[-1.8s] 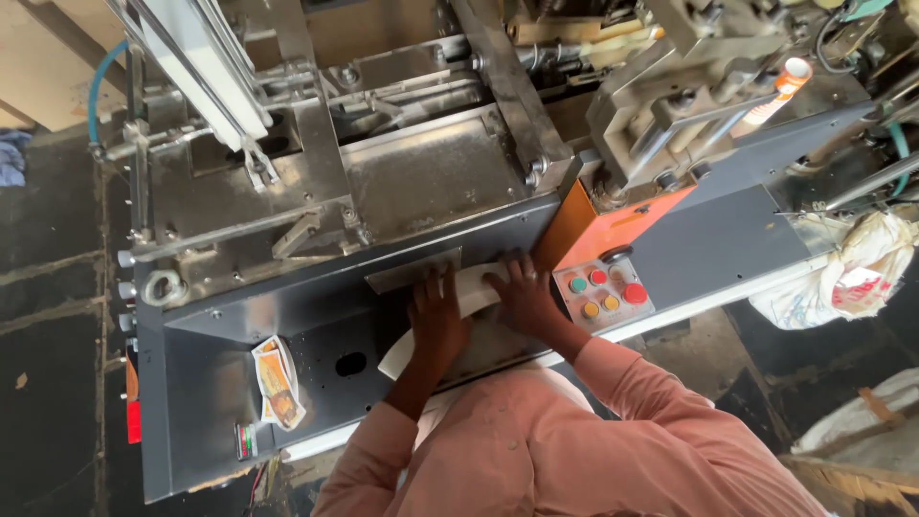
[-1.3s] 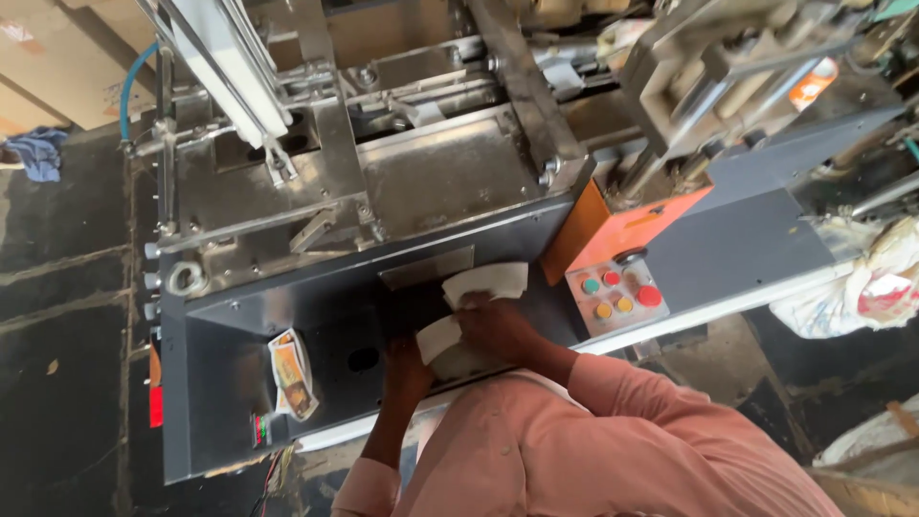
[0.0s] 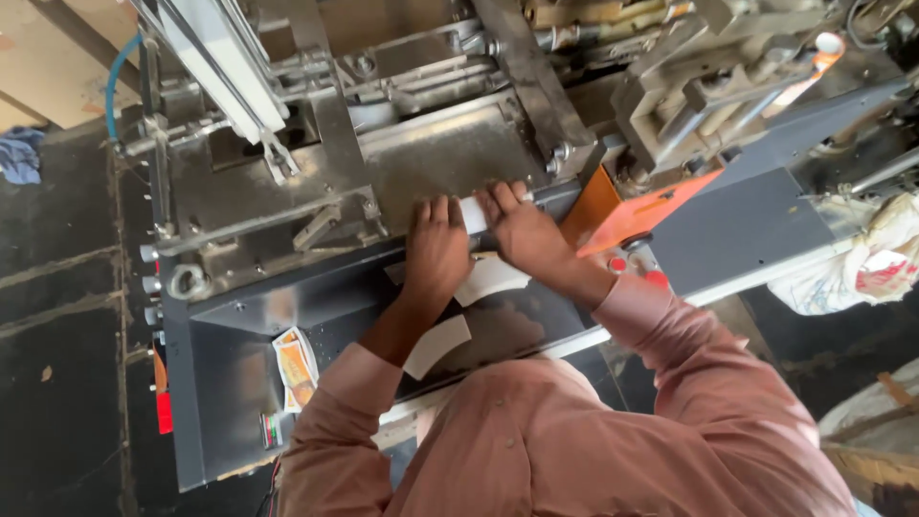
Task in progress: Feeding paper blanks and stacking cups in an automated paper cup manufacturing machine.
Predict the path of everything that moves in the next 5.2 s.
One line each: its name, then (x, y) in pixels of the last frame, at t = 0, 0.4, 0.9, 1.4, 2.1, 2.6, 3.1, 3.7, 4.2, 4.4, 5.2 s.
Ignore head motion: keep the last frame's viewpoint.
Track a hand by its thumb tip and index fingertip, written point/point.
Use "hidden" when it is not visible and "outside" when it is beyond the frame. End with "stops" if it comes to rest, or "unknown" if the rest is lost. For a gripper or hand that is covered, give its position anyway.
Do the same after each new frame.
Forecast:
stack of white paper blanks: (491, 277) hidden hidden hidden (511, 260) (493, 248) (493, 248) (493, 248) (493, 248) (493, 248) (482, 269)
stack of white paper blanks: (474, 214) (466, 272) (477, 254) (483, 259) hidden hidden hidden hidden hidden hidden hidden
stack of white paper blanks: (438, 346) (438, 346) (438, 346) (438, 346) (438, 346) (470, 330) (458, 271) (471, 199) (470, 243) (485, 284) hidden
left hand: (458, 242)/(452, 201) (468, 286)/(452, 252) (476, 264)/(440, 243) (478, 282)/(465, 261) (481, 300)/(466, 269) (452, 351)/(450, 317) (451, 302)/(440, 257) (455, 234)/(450, 189) (473, 255)/(464, 217) (469, 290)/(462, 278) (451, 275)/(449, 274)
right hand: (501, 228)/(480, 189) (507, 279)/(488, 247) (501, 258)/(512, 235) (502, 252)/(502, 245) (490, 296)/(483, 284) (481, 342)/(459, 325) (491, 283)/(473, 259) (496, 220)/(479, 176) (504, 251)/(488, 216) (504, 308)/(510, 245) (494, 256)/(521, 246)

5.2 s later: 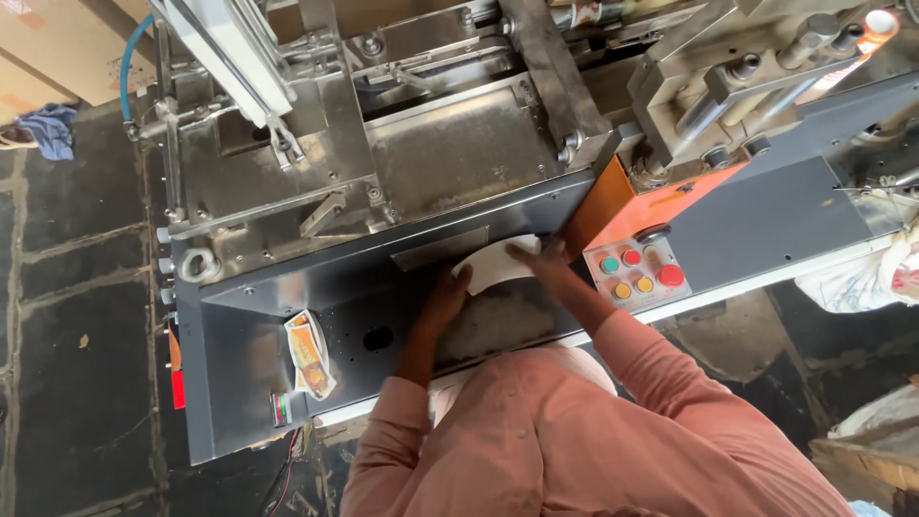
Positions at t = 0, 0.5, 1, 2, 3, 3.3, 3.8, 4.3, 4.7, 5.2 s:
stack of white paper blanks: (497, 263) (485, 285) (475, 286) (477, 295) (464, 298) (466, 302) (470, 286) (470, 286) (467, 272) (464, 287)
stack of white paper blanks: hidden hidden hidden hidden hidden hidden (491, 193) (479, 247) (481, 297) hidden
left hand: (466, 268)/(464, 267) (481, 325)/(460, 254) (493, 320)/(457, 263) (485, 337)/(442, 268) (450, 305)/(434, 275) (455, 321)/(453, 283) (475, 212)/(474, 170) (463, 263)/(468, 234) (471, 305)/(462, 291) (444, 298)/(434, 284)
right hand: (509, 250)/(538, 240) (501, 314)/(509, 245) (519, 299)/(514, 217) (498, 329)/(484, 266) (481, 305)/(484, 259) (479, 308)/(468, 298) (514, 212)/(500, 164) (511, 245)/(487, 227) (492, 301)/(489, 270) (480, 284)/(507, 254)

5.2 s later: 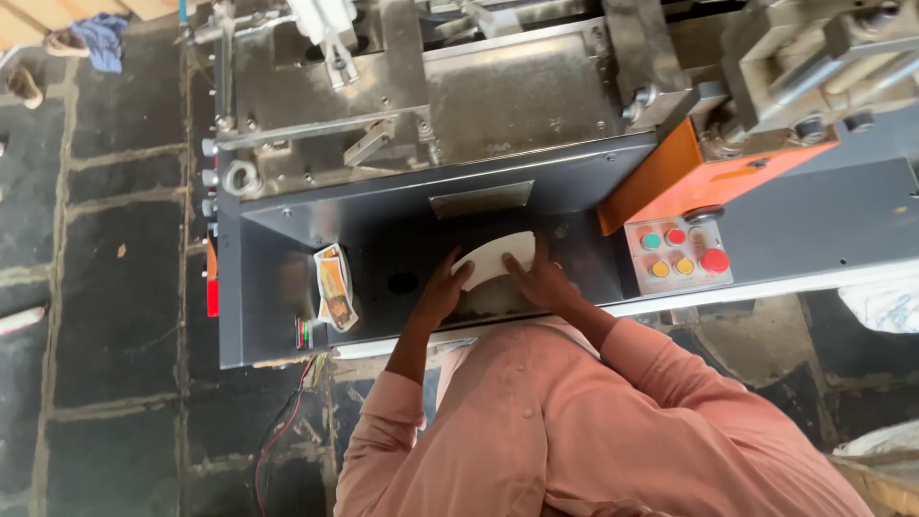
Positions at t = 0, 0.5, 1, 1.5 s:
stack of white paper blanks: (494, 257) (492, 291) (549, 284) (524, 301)
left hand: (471, 265)/(462, 249) (484, 334)/(476, 254) (538, 328)/(497, 247) (512, 326)/(487, 255)
right hand: (510, 255)/(541, 226) (499, 314)/(494, 263) (537, 320)/(545, 228) (527, 323)/(534, 249)

